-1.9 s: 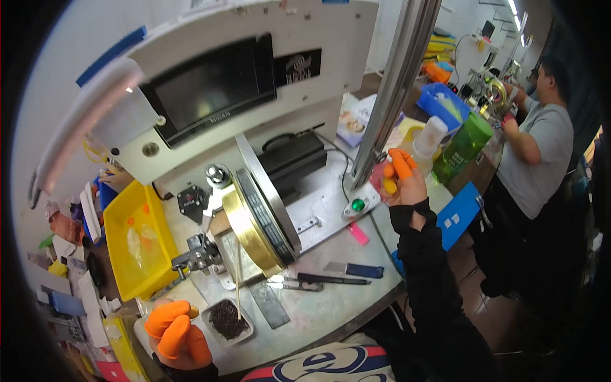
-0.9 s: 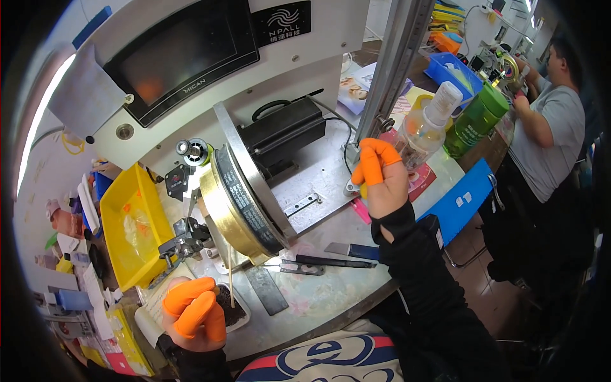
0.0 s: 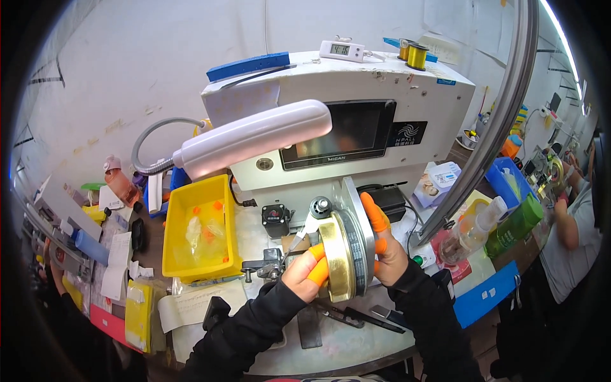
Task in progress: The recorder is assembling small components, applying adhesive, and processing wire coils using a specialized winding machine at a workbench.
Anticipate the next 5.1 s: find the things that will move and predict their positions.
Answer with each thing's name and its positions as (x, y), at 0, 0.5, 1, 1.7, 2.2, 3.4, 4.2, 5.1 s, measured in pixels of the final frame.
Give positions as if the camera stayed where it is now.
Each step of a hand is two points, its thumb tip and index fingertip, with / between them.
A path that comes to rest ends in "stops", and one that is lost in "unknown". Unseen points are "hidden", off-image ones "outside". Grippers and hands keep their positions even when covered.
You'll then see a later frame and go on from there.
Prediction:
long wooden cotton swab: (309, 298) (309, 298) (309, 298) (309, 298) (309, 298) (309, 298) (288, 298) (324, 310)
left hand: (332, 261)/(341, 245) (284, 300)/(294, 287) (226, 268)/(227, 257) (205, 254)/(202, 231) (260, 236)/(273, 213) (241, 234)/(254, 210) (304, 365)/(313, 355) (297, 357)/(299, 348)
right hand: (352, 259)/(346, 244) (384, 248)/(381, 233) (391, 246)/(390, 225) (281, 326)/(291, 288) (286, 266)/(285, 255) (282, 243)/(281, 241) (292, 319)/(281, 300) (332, 351)/(328, 342)

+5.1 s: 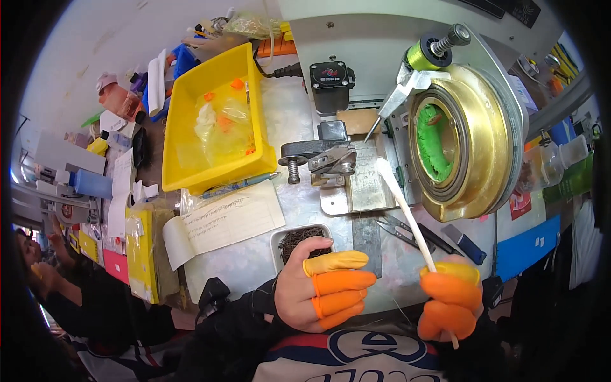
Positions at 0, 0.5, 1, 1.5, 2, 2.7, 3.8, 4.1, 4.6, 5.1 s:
long wooden cotton swab: (418, 239) (400, 252) (350, 199) (358, 213) stops
metal thread snips: (399, 230) (399, 230) (399, 230) (399, 230) (392, 241) (396, 265) (408, 269) (408, 274) (411, 268) (415, 269)
left hand: (355, 304)/(363, 293) (354, 304)/(361, 294) (352, 306)/(361, 297) (354, 304)/(360, 294) (350, 298)/(354, 291) (350, 297)/(352, 289) (247, 159)/(257, 153) (192, 168)/(184, 144) (296, 174)/(301, 131) (314, 201)/(308, 188)
right hand: (414, 303)/(417, 293) (396, 305)/(399, 297) (366, 249)/(353, 220) (404, 274)/(408, 255) (406, 263)/(407, 250) (396, 264)/(401, 252) (406, 267)/(410, 259) stops

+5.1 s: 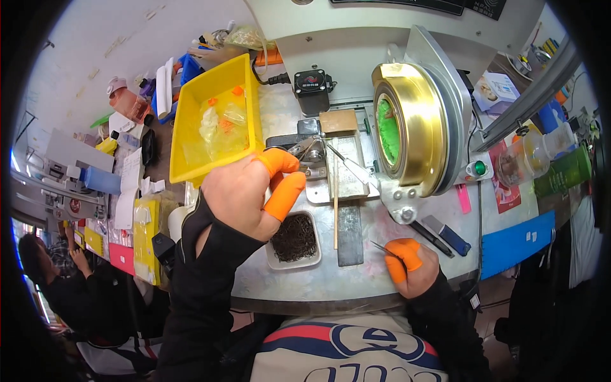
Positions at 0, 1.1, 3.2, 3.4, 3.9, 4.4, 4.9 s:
metal thread snips: (384, 249) (341, 190) (401, 266) (407, 267) (410, 252) (379, 256) (396, 151)
left hand: (294, 187)/(289, 176) (274, 125)/(295, 125) (175, 107)/(180, 85) (120, 147)/(119, 124) (125, 247)/(125, 237) (198, 202)/(176, 173) (314, 141)/(328, 146)
right hand: (388, 259)/(392, 248) (364, 160)/(313, 185) (404, 269)/(402, 263) (414, 268)/(406, 261) (412, 255)/(410, 242) (388, 259)/(393, 228) (414, 136)/(406, 119)

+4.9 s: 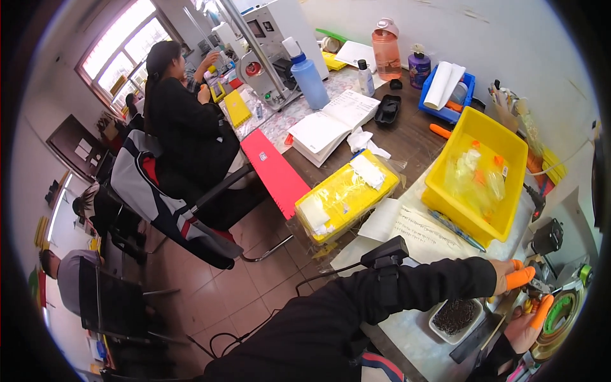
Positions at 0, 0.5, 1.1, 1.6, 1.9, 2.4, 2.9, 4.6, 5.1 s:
metal thread snips: (526, 308) hidden hidden hidden hidden hidden hidden hidden (474, 375)
left hand: (530, 274)/(519, 274) (528, 281)/(522, 267) (538, 295)/(535, 290) (529, 332)/(530, 325) (519, 348)/(524, 340) (517, 349)/(523, 344) (519, 348)/(520, 344) (525, 347)/(528, 342) (525, 343)/(530, 337)
right hand: (542, 311)/(547, 294) (542, 311)/(551, 295) (545, 308)/(550, 294) (523, 348)/(531, 323) (527, 351)/(527, 333) (523, 354)/(531, 337) (524, 353)/(527, 339) unknown

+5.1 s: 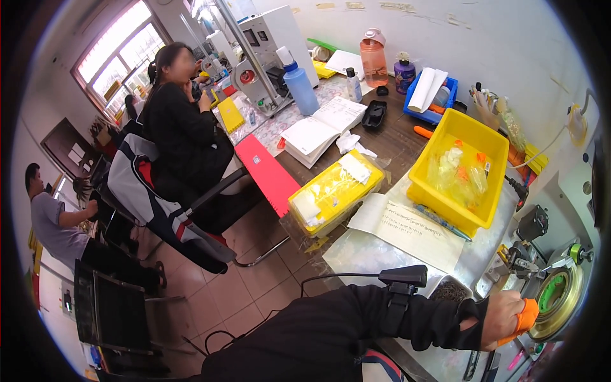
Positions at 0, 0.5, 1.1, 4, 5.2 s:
left hand: (522, 326)/(525, 318) (493, 335)/(506, 330) (495, 330)/(505, 334) (515, 324)/(518, 319) (518, 326)/(523, 314)

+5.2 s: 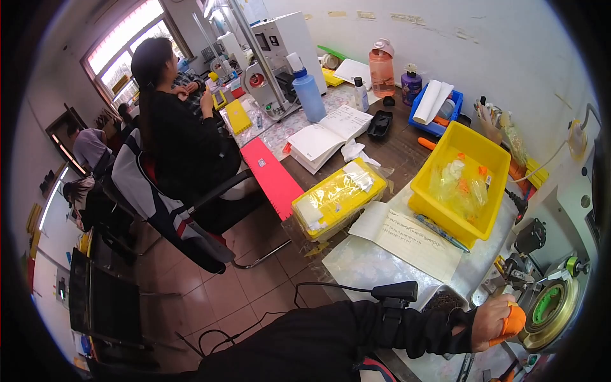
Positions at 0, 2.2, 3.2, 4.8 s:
left hand: (511, 335)/(517, 323) (498, 342)/(507, 342) (491, 339)/(498, 335) (492, 346)/(513, 332)

